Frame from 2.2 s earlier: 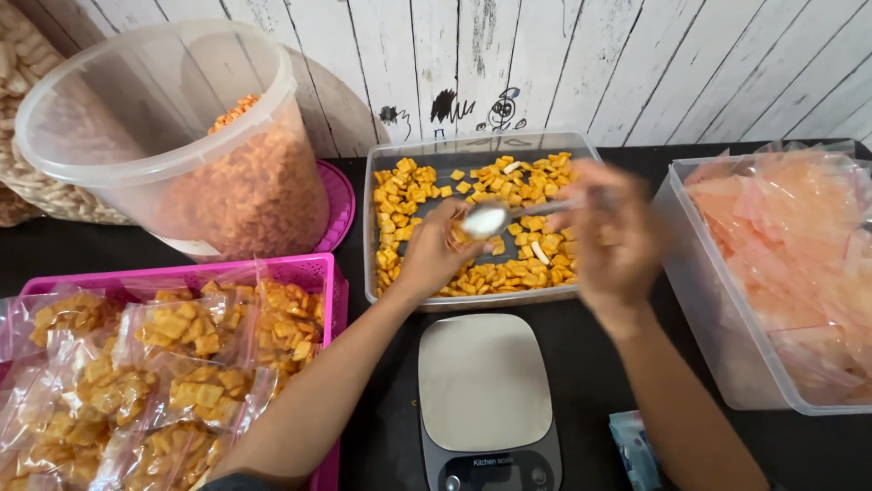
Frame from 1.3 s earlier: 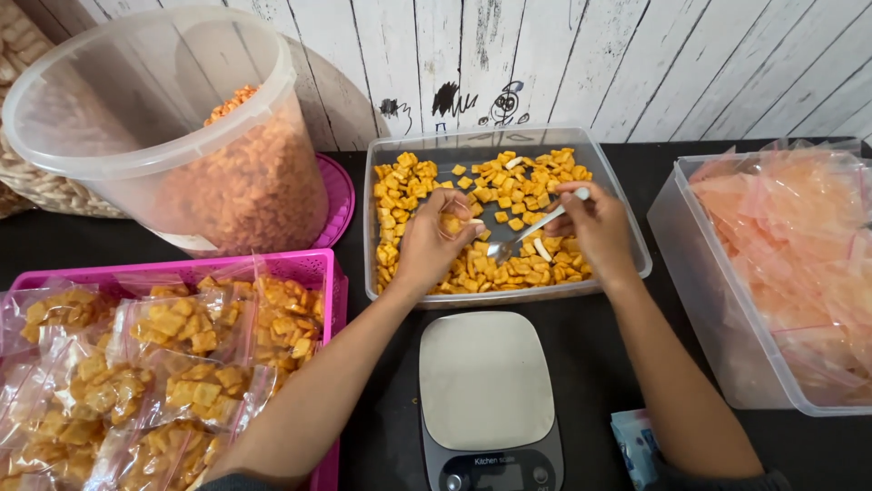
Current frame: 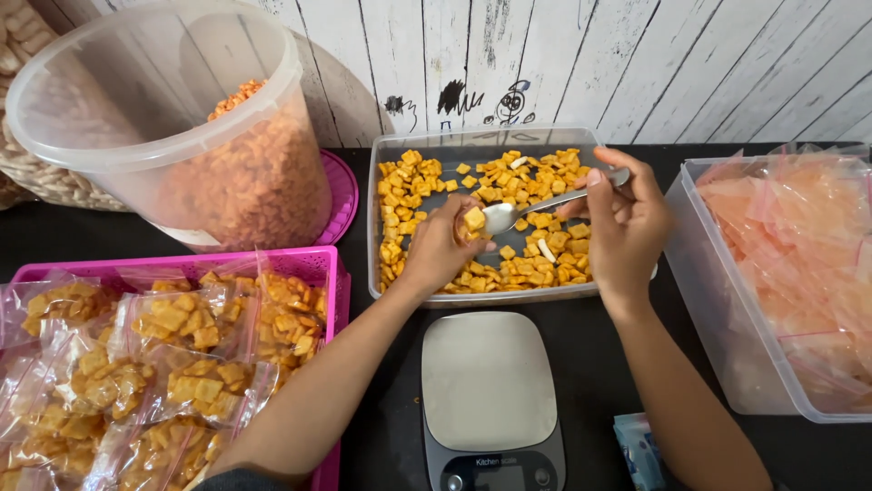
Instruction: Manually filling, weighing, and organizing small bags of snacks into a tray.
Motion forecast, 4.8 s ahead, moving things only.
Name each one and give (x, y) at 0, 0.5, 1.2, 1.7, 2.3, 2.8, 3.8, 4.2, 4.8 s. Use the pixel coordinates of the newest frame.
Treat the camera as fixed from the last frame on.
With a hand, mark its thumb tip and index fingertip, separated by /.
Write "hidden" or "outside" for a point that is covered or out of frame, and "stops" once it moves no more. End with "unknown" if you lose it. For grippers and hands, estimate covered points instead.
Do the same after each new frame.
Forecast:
metal spoon: (549, 203) (577, 190) (585, 181) (567, 198) (590, 186) (567, 203) (574, 217) (548, 227) (550, 228)
small clear zip bag: (470, 226) (463, 222) (475, 242) (485, 248) (490, 241) (489, 238) (480, 230) (474, 236) (509, 254)
left hand: (496, 249)/(481, 209) (491, 224)/(480, 196) (502, 271)/(501, 218) (506, 270)/(506, 243) (500, 242)/(500, 232) (495, 230)/(495, 215) (489, 219)/(489, 209) (493, 222)/(493, 210) (515, 233)/(511, 215)
right hand: (598, 176)/(599, 153) (640, 161)/(639, 150) (648, 157)/(638, 150) (619, 164)/(606, 159) (665, 152)/(652, 154) (626, 171)/(614, 165) (617, 188)/(624, 173) (570, 202)/(595, 166) (534, 230)/(533, 222)

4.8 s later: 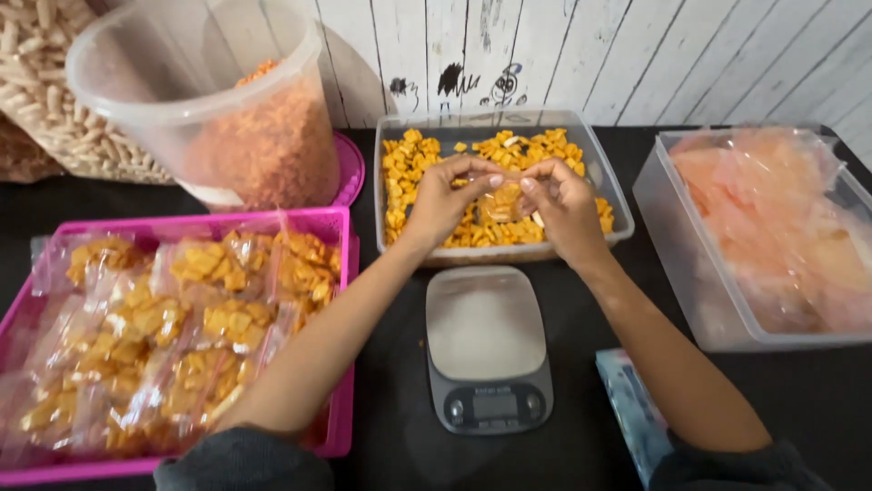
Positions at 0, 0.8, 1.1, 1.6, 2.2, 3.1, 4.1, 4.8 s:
small clear zip bag: (504, 199) (501, 334) (489, 337) (492, 335) (490, 327) (314, 280) hidden hidden
left hand: (510, 181)/(506, 166) (491, 307)/(488, 290) (477, 302)/(481, 292) (477, 304)/(472, 271) (480, 299)/(481, 274) (292, 271)/(294, 263) (457, 271)/(456, 237) (795, 245)/(795, 219)
right hand: (525, 180)/(525, 175) (516, 296)/(515, 287) (503, 303)/(502, 297) (541, 280)/(538, 269) (514, 287)/(515, 271) (316, 230)/(300, 227) (498, 253)/(491, 231) (791, 269)/(790, 261)

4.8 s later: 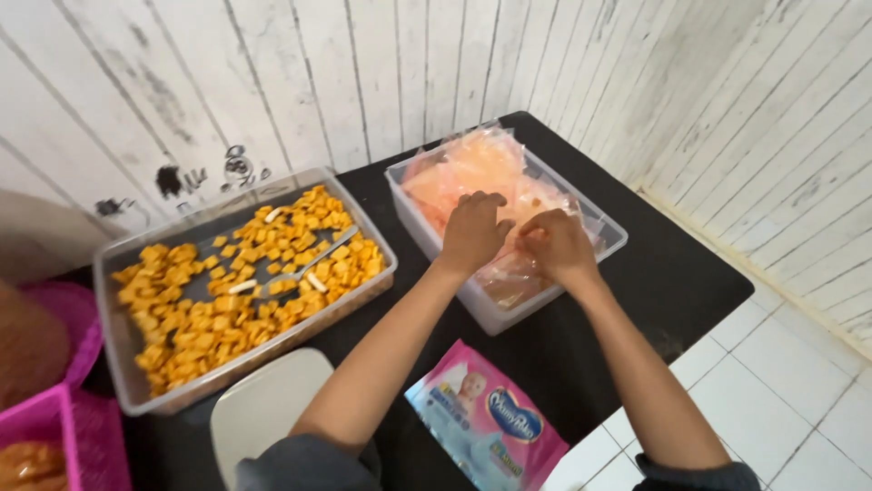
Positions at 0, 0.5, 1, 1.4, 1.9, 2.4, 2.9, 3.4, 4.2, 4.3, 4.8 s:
small clear zip bag: (515, 240) (535, 210) (368, 209) (251, 261) (224, 270) (230, 273) (230, 273) (235, 276) (225, 280) (222, 282) (232, 284)
left hand: (510, 224)/(503, 203) (521, 207)/(520, 177) (362, 221)/(357, 189) (249, 267)/(231, 235) (245, 269)/(221, 252) (253, 279)/(229, 249) (251, 278)/(229, 247) (256, 279)/(247, 254) (261, 291)/(257, 254) (261, 289)/(256, 256) (268, 290)/(255, 258)
right hand: (523, 240)/(520, 233) (546, 215)/(562, 206) (385, 206)/(380, 199) (265, 243)/(257, 235) (238, 266)/(230, 260) (248, 260)/(235, 258) (245, 258)/(232, 259) (249, 270)/(241, 274) (249, 271)/(233, 282) (242, 273)/(217, 279) (243, 276)/(223, 271)

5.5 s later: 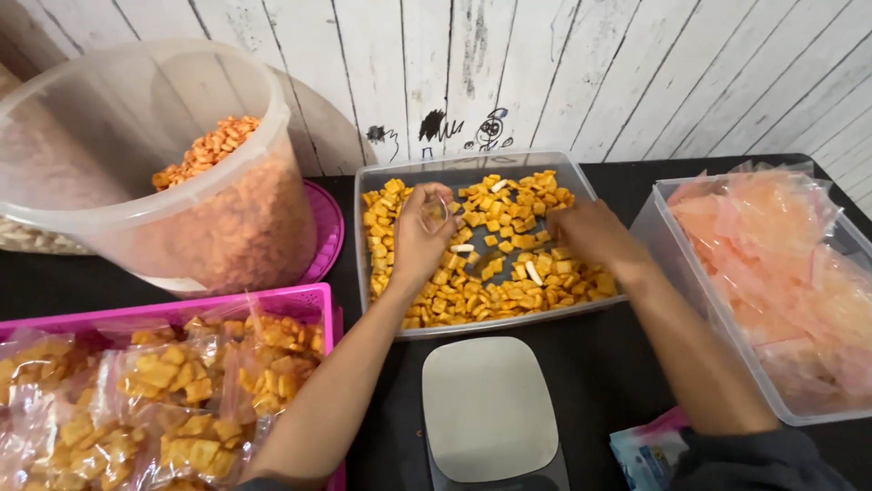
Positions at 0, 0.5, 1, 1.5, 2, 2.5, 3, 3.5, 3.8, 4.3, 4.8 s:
metal spoon: (545, 237) (499, 252) (554, 227) (536, 227) (532, 239) (523, 241) (533, 233) (550, 228) (552, 226) (544, 229) (526, 243)
small clear zip bag: (436, 214) (440, 215) (451, 225) (484, 244) (491, 254) (488, 251) (495, 248) (497, 251) (502, 251) (496, 246) (490, 246)
left hand: (465, 221)/(452, 195) (477, 225)/(457, 198) (479, 237)/(467, 208) (509, 260)/(496, 225) (505, 271)/(500, 247) (509, 260)/(502, 246) (507, 263)/(488, 220) (503, 260)/(498, 249) (507, 269)/(494, 256) (512, 261)/(501, 238) (520, 262)/(509, 229)
right hand: (563, 236)/(559, 235) (523, 221)/(508, 222) (600, 195)/(590, 185) (569, 197)/(565, 185) (539, 222)/(550, 182) (516, 239)/(520, 193) (534, 226)/(541, 183) (571, 208)/(585, 163) (575, 202)/(591, 160) (562, 214)/(576, 174) (525, 239)/(530, 210)

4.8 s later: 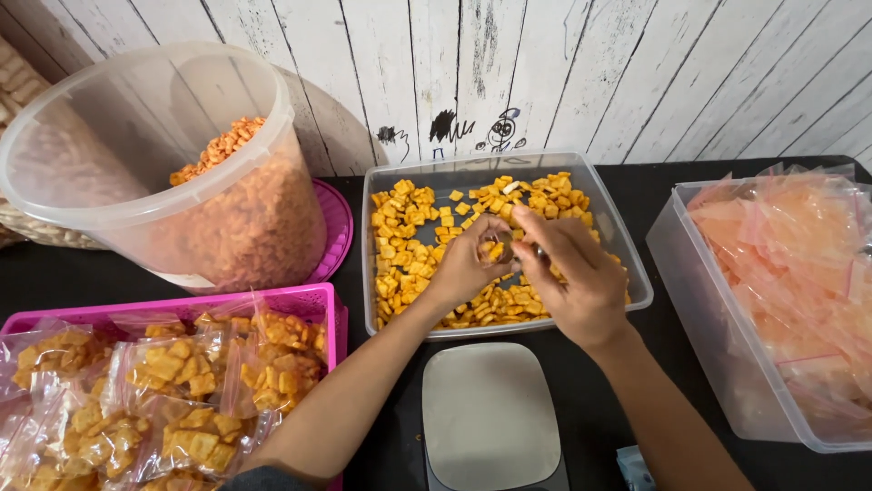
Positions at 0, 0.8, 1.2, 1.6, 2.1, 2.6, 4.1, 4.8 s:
metal spoon: (519, 248) (527, 244) (565, 223) (534, 245) (568, 214) (533, 223) (551, 231) (500, 265)
small clear zip bag: (492, 250) (490, 248) (440, 214) (449, 221) (463, 233) (471, 235) (451, 226) (476, 247)
left hand: (522, 266)/(511, 233) (520, 261)/(512, 223) (465, 207)/(450, 193) (480, 223)/(464, 205) (483, 243)/(476, 222) (501, 255)/(488, 224) (471, 230)/(466, 206) (499, 258)/(503, 222)
right hand: (519, 244)/(522, 214) (549, 228)/(558, 196) (599, 196)/(595, 182) (558, 216)/(554, 205) (627, 183)/(629, 166) (553, 238)/(563, 217) (601, 202)/(596, 187) (492, 271)/(496, 242)

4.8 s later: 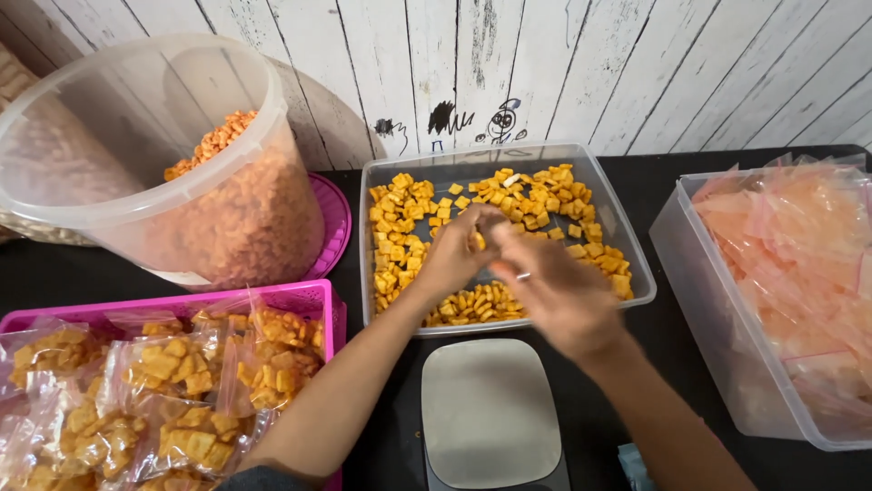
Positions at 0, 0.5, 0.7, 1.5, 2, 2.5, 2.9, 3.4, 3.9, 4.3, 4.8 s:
metal spoon: (501, 259) (598, 192) (575, 213) (607, 188) (530, 230) hidden hidden hidden hidden hidden (535, 343)
small clear zip bag: (477, 240) (478, 238) (479, 238) (474, 238) (468, 249) (511, 239) (511, 246) (504, 247) (496, 247) (525, 277) (526, 333)
left hand: (501, 251)/(504, 215) (510, 257)/(508, 203) (506, 258)/(498, 193) (504, 228)/(504, 193) (496, 215)/(499, 192) (505, 218)/(505, 205) (501, 217)/(502, 210) (506, 226)/(505, 219) (499, 210)/(501, 195) (522, 249)/(518, 230) (469, 274)/(479, 253)
right hand: (492, 265)/(497, 236) (657, 162)/(661, 142) (628, 185)/(629, 160) (675, 166)/(688, 137) (563, 215)/(568, 188) (528, 221)/(531, 221) (526, 226)/(531, 225) (509, 235)/(507, 224) (508, 228)/(507, 217) (542, 251)/(544, 237) (559, 317)/(560, 300)

